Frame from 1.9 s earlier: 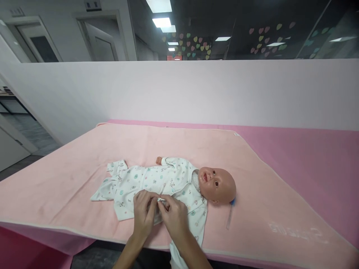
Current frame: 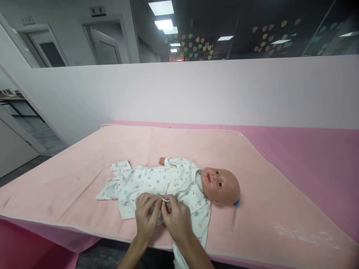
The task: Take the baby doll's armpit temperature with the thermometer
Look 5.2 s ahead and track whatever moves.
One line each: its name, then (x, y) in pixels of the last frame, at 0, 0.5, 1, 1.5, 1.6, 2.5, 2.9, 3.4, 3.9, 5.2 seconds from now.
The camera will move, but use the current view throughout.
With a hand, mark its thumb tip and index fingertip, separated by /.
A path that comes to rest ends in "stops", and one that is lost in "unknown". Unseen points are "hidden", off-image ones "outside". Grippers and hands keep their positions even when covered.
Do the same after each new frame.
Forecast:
glass thermometer with blue end: (234, 216) (234, 216) (234, 216) (245, 224) (245, 226) hidden hidden hidden hidden hidden
left hand: (160, 200)/(163, 199) (166, 182)/(168, 178) (184, 193)/(184, 190) (175, 150)/(171, 152) (176, 145)/(173, 146) (180, 157)/(181, 155) (184, 163)/(182, 160) (162, 168)/(169, 164) (169, 192)/(157, 191) (178, 158)/(173, 163)
right hand: (166, 200)/(164, 201) (217, 221)/(214, 215) (236, 228)/(230, 226) (248, 236)/(246, 236) (252, 238)/(250, 242) (181, 167)/(185, 160) (192, 164)/(193, 158) unknown

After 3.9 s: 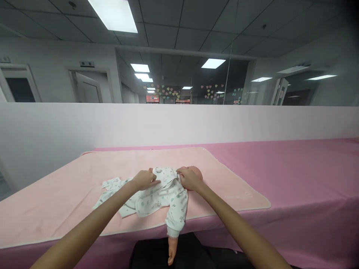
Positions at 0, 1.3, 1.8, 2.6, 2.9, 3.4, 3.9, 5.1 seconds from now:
left hand: (160, 182)/(151, 186) (164, 166)/(160, 174) (163, 166)/(160, 176) (162, 170)/(161, 171) (162, 168)/(161, 174) (166, 171)/(162, 170) (165, 167)/(162, 170) (164, 168)/(162, 171)
right hand: (182, 175)/(178, 176) (191, 172)/(185, 174) (199, 165)/(195, 164) (195, 165)/(191, 167) (195, 165)/(192, 167) (197, 163)/(192, 165) stops

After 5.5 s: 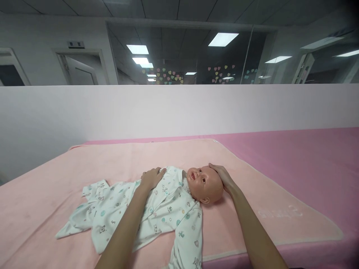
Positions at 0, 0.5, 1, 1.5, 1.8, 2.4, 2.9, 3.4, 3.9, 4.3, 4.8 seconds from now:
right hand: (208, 164)/(203, 169) (210, 162)/(205, 166) (211, 162)/(204, 166) (210, 164)/(204, 167) (208, 164)/(202, 168) (209, 163)/(202, 168) (211, 161)/(205, 166) (214, 160)/(208, 162) (212, 160)/(206, 163) (209, 163)/(203, 168) (209, 163)/(203, 166)

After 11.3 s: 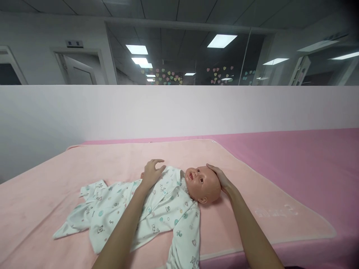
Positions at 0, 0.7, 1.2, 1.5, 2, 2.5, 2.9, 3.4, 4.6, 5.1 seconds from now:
glass thermometer with blue end: hidden hidden hidden (147, 143) (121, 146) (212, 196) (220, 215) (222, 218) stops
left hand: (166, 165)/(165, 163) (174, 174)/(174, 176) (165, 166)/(161, 171) (166, 169)/(163, 176) (170, 175)/(175, 176) (174, 175)/(176, 172) (176, 176)/(178, 173) (176, 179)/(176, 176) (176, 187)/(180, 185) (176, 186)/(181, 184)
right hand: (206, 164)/(200, 170) (197, 167)/(193, 169) (178, 168)/(177, 171) (159, 133)/(159, 139) (132, 140)/(136, 139) (230, 197)/(229, 194) (236, 207)/(233, 210) (176, 189)/(173, 181) (179, 187)/(176, 186) (180, 188)/(179, 183)

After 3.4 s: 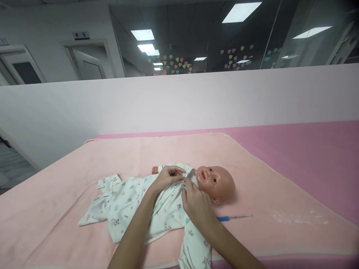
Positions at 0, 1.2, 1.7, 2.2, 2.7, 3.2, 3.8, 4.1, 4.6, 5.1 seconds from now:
left hand: (186, 178)/(186, 174) (186, 187)/(190, 184) (186, 185)/(191, 183) (186, 189)/(191, 185) (185, 189)/(187, 188) (170, 185)/(173, 187) (175, 197)/(173, 202) (162, 202)/(153, 216) (173, 201)/(174, 195) (168, 200)/(172, 195)
right hand: (185, 188)/(183, 180) (189, 187)/(186, 186) (190, 188)/(189, 182) (191, 188)/(190, 181) (191, 188)/(188, 187) (176, 192)/(170, 191) (179, 195)/(171, 193) (180, 194)/(172, 194) stops

